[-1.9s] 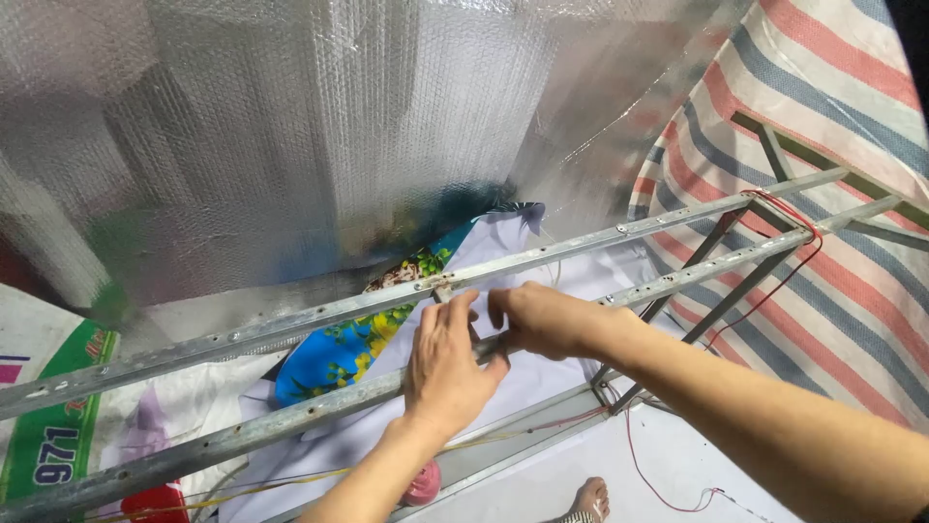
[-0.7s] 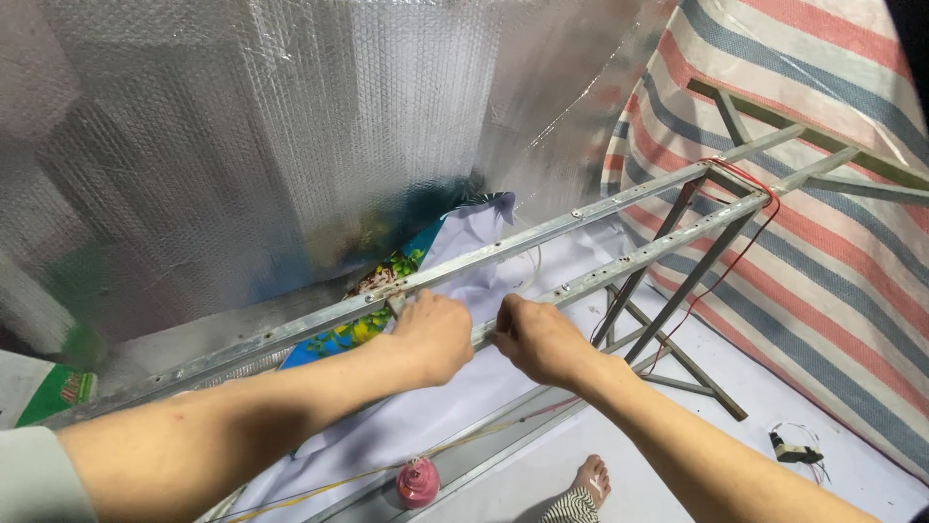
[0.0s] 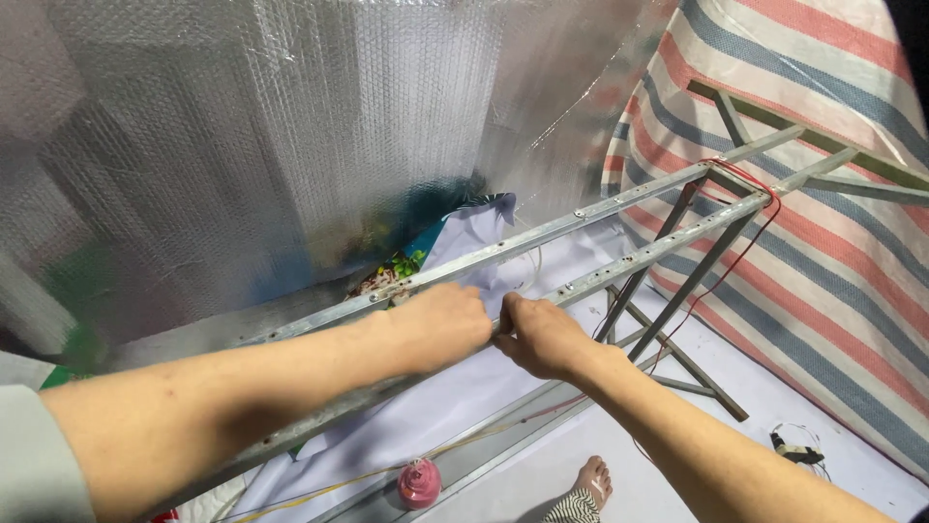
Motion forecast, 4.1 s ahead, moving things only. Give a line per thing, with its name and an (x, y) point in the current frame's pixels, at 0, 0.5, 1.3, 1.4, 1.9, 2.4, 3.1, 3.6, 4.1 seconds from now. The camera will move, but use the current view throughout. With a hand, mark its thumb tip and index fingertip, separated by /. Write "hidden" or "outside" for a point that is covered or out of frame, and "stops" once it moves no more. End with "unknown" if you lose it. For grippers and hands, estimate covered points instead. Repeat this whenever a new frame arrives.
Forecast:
red and clear tester screwdriver: hidden hidden hidden hidden hidden hidden hidden (587, 318) (547, 278)
left hand: (468, 331)/(462, 339) (475, 339)/(458, 332) (464, 339)/(462, 330) (462, 338)/(459, 332) (478, 349)/(456, 335) (477, 347)/(462, 328) (465, 346)/(458, 331) (454, 339)/(445, 350) (446, 334)/(457, 332)
right hand: (501, 343)/(507, 331) (502, 341)/(506, 330) (501, 341)/(507, 330) (502, 342)/(506, 331) (505, 340)/(508, 333) (527, 320)/(522, 324) (527, 343)/(523, 336) (583, 252)/(581, 238) (566, 234)/(556, 242)

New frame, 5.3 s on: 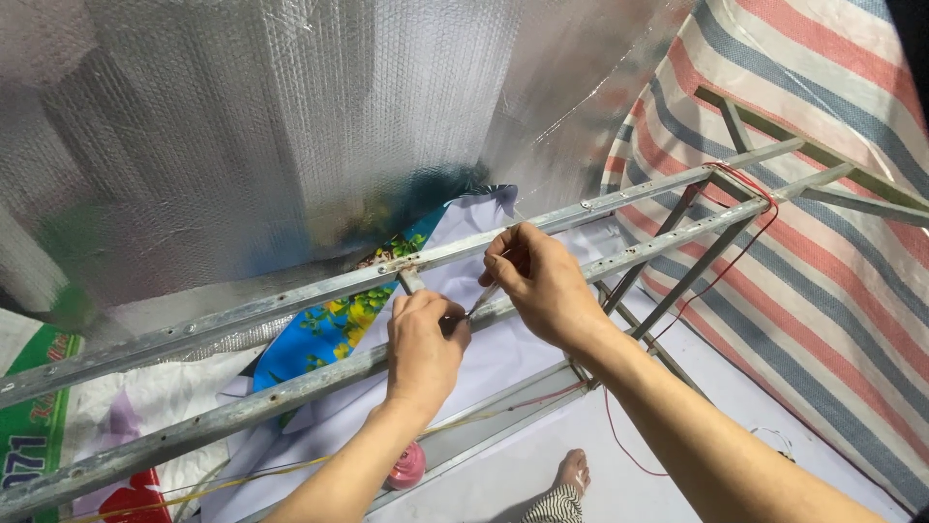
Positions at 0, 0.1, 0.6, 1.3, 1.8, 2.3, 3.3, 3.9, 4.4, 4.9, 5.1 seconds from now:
right hand: (485, 262)/(483, 259) (482, 263)/(481, 261) (488, 258)/(485, 257) (484, 260)/(477, 255) (479, 259)/(472, 254) (479, 259)/(473, 253) (478, 273)/(481, 267) (485, 274)/(484, 270) (483, 268)/(487, 274) (491, 270)/(490, 270) (494, 278)/(488, 280)

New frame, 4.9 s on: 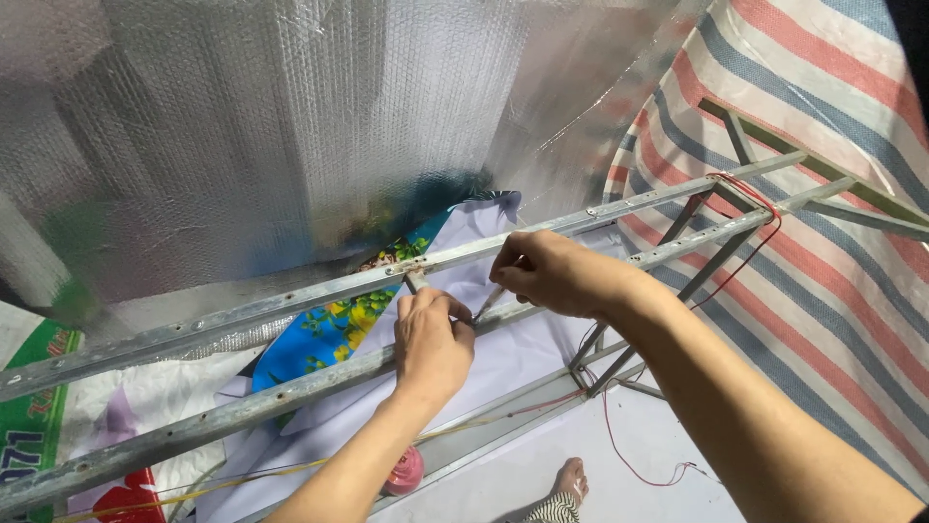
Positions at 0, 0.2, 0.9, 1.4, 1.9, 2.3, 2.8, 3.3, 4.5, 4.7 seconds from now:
red and clear tester screwdriver: (498, 292) (499, 295) (500, 281) (501, 288) (544, 277) (551, 282) (559, 284) (561, 292) (560, 271) (555, 272)
left hand: (459, 329)/(464, 325) (461, 328)/(469, 322) (475, 319)/(470, 315) (476, 313)/(468, 312) (476, 327)/(465, 307) (479, 322)/(462, 310) (471, 325)/(458, 322) (472, 331)/(457, 334) (471, 335)/(459, 332) (475, 326)/(457, 330)
right hand: (500, 275)/(498, 275) (503, 282)/(496, 284) (497, 263)/(506, 264) (504, 274)/(504, 273) (551, 262)/(552, 267) (560, 269)/(564, 274) (569, 271)/(570, 277) (569, 277)/(571, 285) (571, 259)/(570, 265) (565, 260)/(567, 267)

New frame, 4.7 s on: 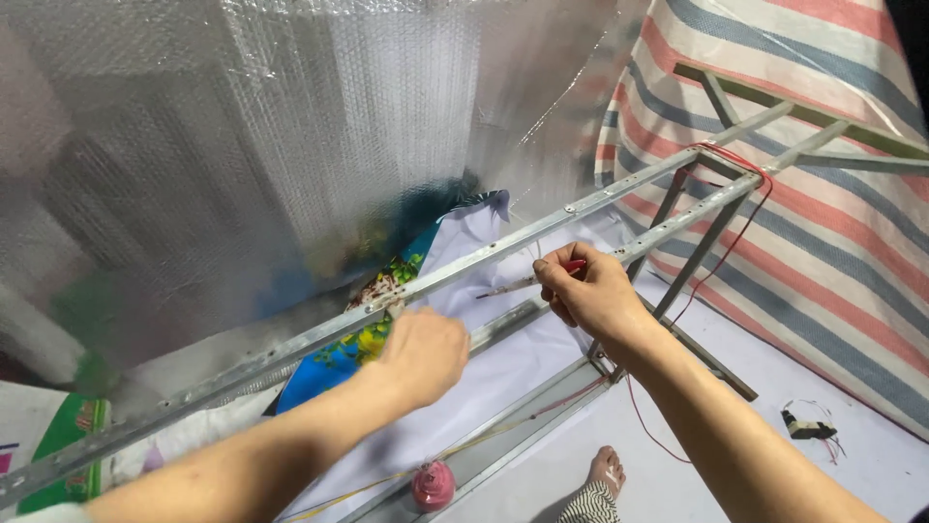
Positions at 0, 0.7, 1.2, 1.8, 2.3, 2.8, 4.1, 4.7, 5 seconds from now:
red and clear tester screwdriver: (528, 282) (528, 291) (512, 310) (496, 318) (482, 316) (479, 317) (475, 301) (462, 310) (456, 311)
right hand: (535, 268)/(540, 274) (535, 280)/(539, 283) (512, 298)/(514, 303) (493, 301)/(496, 307) (474, 300)/(484, 304) (468, 297)/(482, 304) (467, 276)/(481, 284) (458, 295)/(461, 296) (441, 303)/(451, 298)

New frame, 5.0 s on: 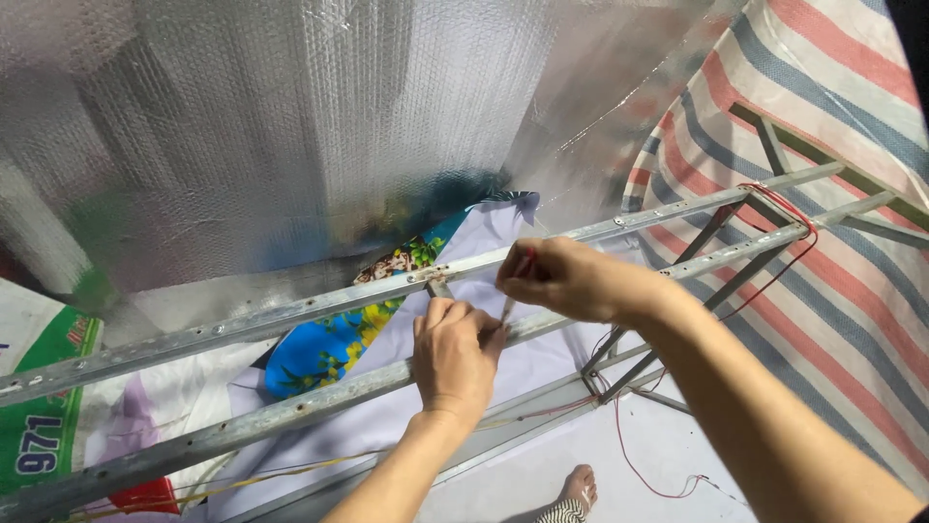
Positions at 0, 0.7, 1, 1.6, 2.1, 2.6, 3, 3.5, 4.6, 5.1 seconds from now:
red and clear tester screwdriver: (511, 298) (533, 301) (536, 306) (532, 308) (521, 309) (518, 302) (524, 291) (513, 297) (504, 303) (549, 303)
left hand: (502, 333)/(496, 334) (498, 347)/(489, 328) (498, 349)/(488, 332) (500, 349)/(487, 332) (506, 344)/(499, 329) (521, 321)/(522, 319) (505, 313)/(516, 323) (515, 312)/(529, 303) (522, 306)/(516, 301) (490, 342)/(489, 328)
right hand: (499, 286)/(505, 284) (535, 289)/(539, 292) (537, 296)/(542, 296) (533, 297)/(539, 298) (525, 307)/(519, 302) (520, 310)/(516, 306) (500, 282)/(515, 296) (504, 279)/(512, 280) (498, 263)/(503, 279) (575, 274)/(562, 292)

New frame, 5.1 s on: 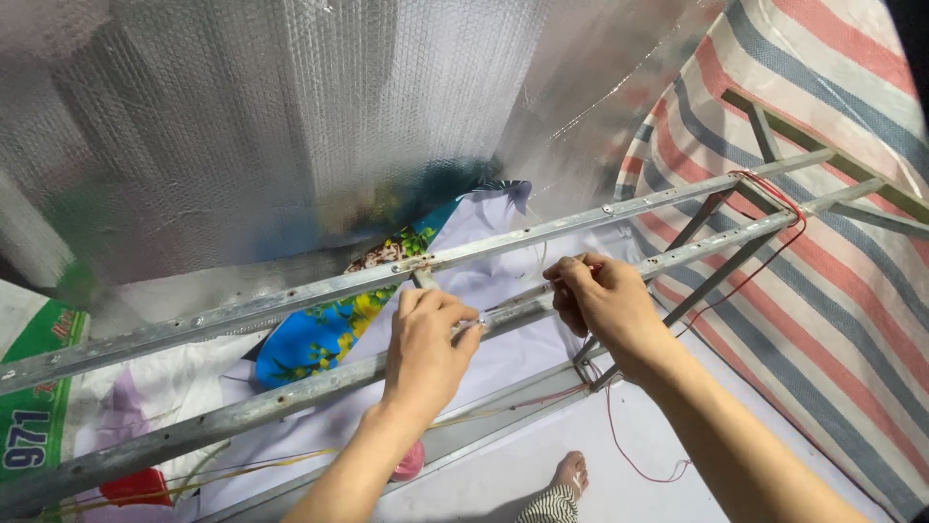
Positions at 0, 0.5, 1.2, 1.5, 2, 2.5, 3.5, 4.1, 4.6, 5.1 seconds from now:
red and clear tester screwdriver: (534, 292) (537, 302) (521, 312) (517, 308) (513, 307) (513, 306) (475, 272) (476, 280) (478, 283) (482, 285)
left hand: (476, 332)/(475, 318) (479, 344)/(478, 323) (484, 341)/(481, 324) (486, 343)/(480, 324) (485, 341)/(481, 322) (485, 342)/(479, 323) (466, 241)/(466, 256) (465, 262)/(477, 252) (464, 264)/(478, 252) (469, 268)/(483, 257)
right hand: (561, 263)/(548, 281) (552, 275)/(543, 300) (531, 305)/(539, 325) (534, 293)/(552, 315) (528, 289)/(544, 310) (528, 285)/(551, 308) (484, 306)/(493, 277) (500, 300)/(490, 313) (498, 316)/(498, 324) (504, 318)/(504, 332)

